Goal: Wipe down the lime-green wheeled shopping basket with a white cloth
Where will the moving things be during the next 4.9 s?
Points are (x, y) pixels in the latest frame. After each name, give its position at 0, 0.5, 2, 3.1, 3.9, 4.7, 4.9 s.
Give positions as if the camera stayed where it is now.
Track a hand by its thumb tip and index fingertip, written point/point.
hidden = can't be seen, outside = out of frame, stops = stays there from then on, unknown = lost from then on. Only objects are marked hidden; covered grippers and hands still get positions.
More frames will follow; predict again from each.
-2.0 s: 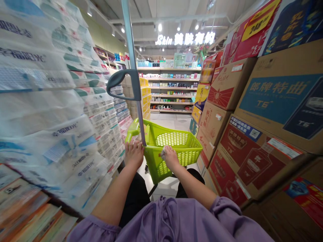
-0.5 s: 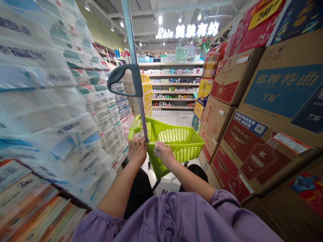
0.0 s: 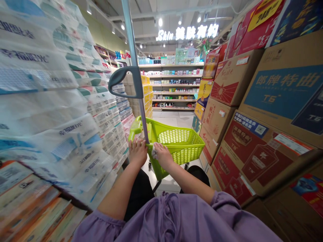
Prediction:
lime-green wheeled shopping basket: (167, 144) (167, 143) (167, 143) (170, 142) (165, 139) (158, 141) (156, 140)
white cloth: (154, 152) (156, 151) (157, 150) (160, 149) (168, 146) (169, 141) (169, 134)
left hand: (147, 147)/(145, 141) (147, 147)/(145, 141) (147, 147)/(147, 142) (148, 145)/(148, 144) (163, 148)/(162, 149) (165, 151)/(166, 147) (167, 152)/(168, 147)
right hand: (159, 153)/(154, 144) (160, 154)/(155, 144) (161, 154)/(157, 143) (162, 151)/(160, 142) (171, 139)/(168, 137) (172, 134)/(169, 133) (172, 129)/(171, 126)

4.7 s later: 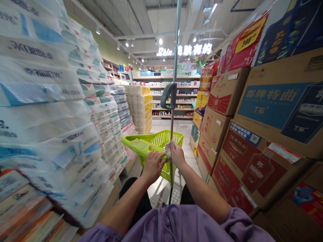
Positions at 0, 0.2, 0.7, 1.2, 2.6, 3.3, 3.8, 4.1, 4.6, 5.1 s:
lime-green wheeled shopping basket: (157, 149) (156, 149) (155, 149) (156, 149) (168, 148) stops
white cloth: (168, 150) (169, 143) (170, 151) (164, 157) (177, 148) (163, 151) (165, 155) (165, 155) (166, 156) (169, 153)
left hand: (165, 160)/(166, 156) (167, 160)/(167, 155) (156, 155)/(157, 152) (158, 157)/(160, 152) (163, 159)/(162, 150) (162, 163)/(163, 154) (162, 164)/(163, 152) (162, 163)/(164, 152) (164, 162)/(163, 151) (162, 162)/(161, 151)
right hand: (171, 143)/(168, 142) (171, 138)/(171, 135) (174, 146)/(169, 148) (165, 153)/(165, 157) (178, 145)/(177, 148) (164, 150)/(162, 148) (167, 149)/(166, 150) (168, 151)/(167, 148) stops

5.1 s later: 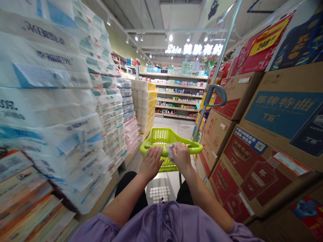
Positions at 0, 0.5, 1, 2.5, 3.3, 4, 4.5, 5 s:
lime-green wheeled shopping basket: (169, 147) (167, 146) (167, 146) (167, 146) (169, 147) (167, 147) (163, 147) (156, 149)
white cloth: (170, 151) (161, 152) hidden (150, 147) (160, 152) (158, 150) (163, 147) (146, 143)
left hand: (162, 160)/(162, 149) (160, 162)/(160, 150) (163, 163)/(164, 150) (155, 158)/(156, 148) (163, 159)/(165, 152) (160, 156)/(161, 148) (165, 161)/(167, 150) (154, 152)/(153, 143)
right hand: (172, 148)/(169, 147) (164, 150)/(162, 147) (162, 149)/(158, 145) (170, 153)/(166, 147) (177, 152)/(172, 148) (178, 150)/(176, 147) (175, 152)/(174, 147) (167, 156)/(164, 150)

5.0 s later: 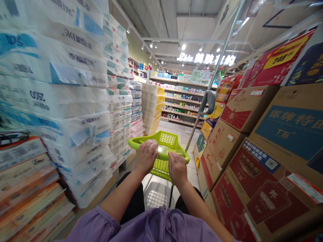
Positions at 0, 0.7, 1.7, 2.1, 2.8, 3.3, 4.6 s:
lime-green wheeled shopping basket: (160, 151) (162, 152) (166, 150) (170, 150) (170, 150) (170, 150) (167, 150)
white cloth: (152, 145) (163, 150) (167, 150) (165, 147) (168, 153) (170, 152) (163, 144)
left hand: (158, 154)/(158, 145) (168, 166)/(169, 153) (171, 163)/(172, 153) (170, 161)/(171, 150) (170, 165)/(172, 155) (172, 162)/(173, 155) (166, 152)/(167, 148)
right hand: (171, 160)/(168, 153) (182, 158)/(180, 156) (178, 161)/(176, 153) (176, 163)/(174, 153) (173, 166)/(172, 155) (173, 164)/(173, 156) (171, 158)/(172, 148)

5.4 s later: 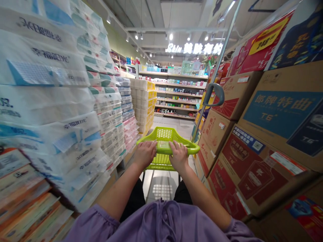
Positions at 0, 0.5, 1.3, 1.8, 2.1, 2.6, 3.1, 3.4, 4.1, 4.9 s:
lime-green wheeled shopping basket: (167, 146) (168, 146) (174, 147) stops
white cloth: hidden hidden hidden hidden (158, 154) (159, 156) (165, 156) (160, 154) (162, 153) (168, 149)
left hand: (155, 148)/(157, 143) (158, 149)/(159, 146) (162, 152)/(163, 149) (162, 152)/(164, 151) (157, 146)/(159, 150) (159, 149)/(161, 152) (165, 152)/(166, 149) (159, 147)/(159, 149) (163, 157)/(160, 143) (166, 156)/(165, 151)
right hand: (172, 154)/(169, 143) (177, 154)/(173, 143) (168, 156)/(165, 149) (171, 155)/(168, 150) (170, 155)/(167, 150) (170, 156)/(166, 151) (168, 154)/(165, 150) (168, 158)/(164, 150) (165, 154)/(161, 148) (173, 152)/(169, 146)

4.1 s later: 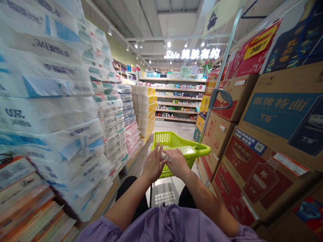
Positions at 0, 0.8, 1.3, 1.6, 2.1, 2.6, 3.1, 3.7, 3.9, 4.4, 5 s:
lime-green wheeled shopping basket: (176, 150) (176, 150) (174, 151) (173, 152) (173, 153) (174, 150) (173, 151) (169, 149) (168, 150) (167, 150) (165, 151)
white cloth: (165, 157) (170, 153) (178, 150) (168, 154) (177, 151) (185, 149) (184, 148) (174, 151) (177, 151) (173, 152) (176, 152)
left hand: (165, 160)/(162, 146) (169, 160)/(167, 154) (167, 161)/(166, 156) (166, 160)/(164, 156) (164, 159)/(163, 156) (162, 157)/(162, 154) (162, 156)/(161, 154) (166, 154)/(165, 146) (167, 153)/(168, 147) (164, 152)/(165, 147) (162, 152)/(163, 147)
right hand: (168, 158)/(164, 152) (175, 155)/(171, 149) (180, 153)/(176, 148) (173, 157)/(170, 150) (179, 154)/(175, 149) (185, 150)/(182, 146) (188, 150)/(186, 145) (176, 153)/(175, 147) (180, 155)/(177, 149) (176, 157)/(173, 149) (178, 156)/(176, 149)

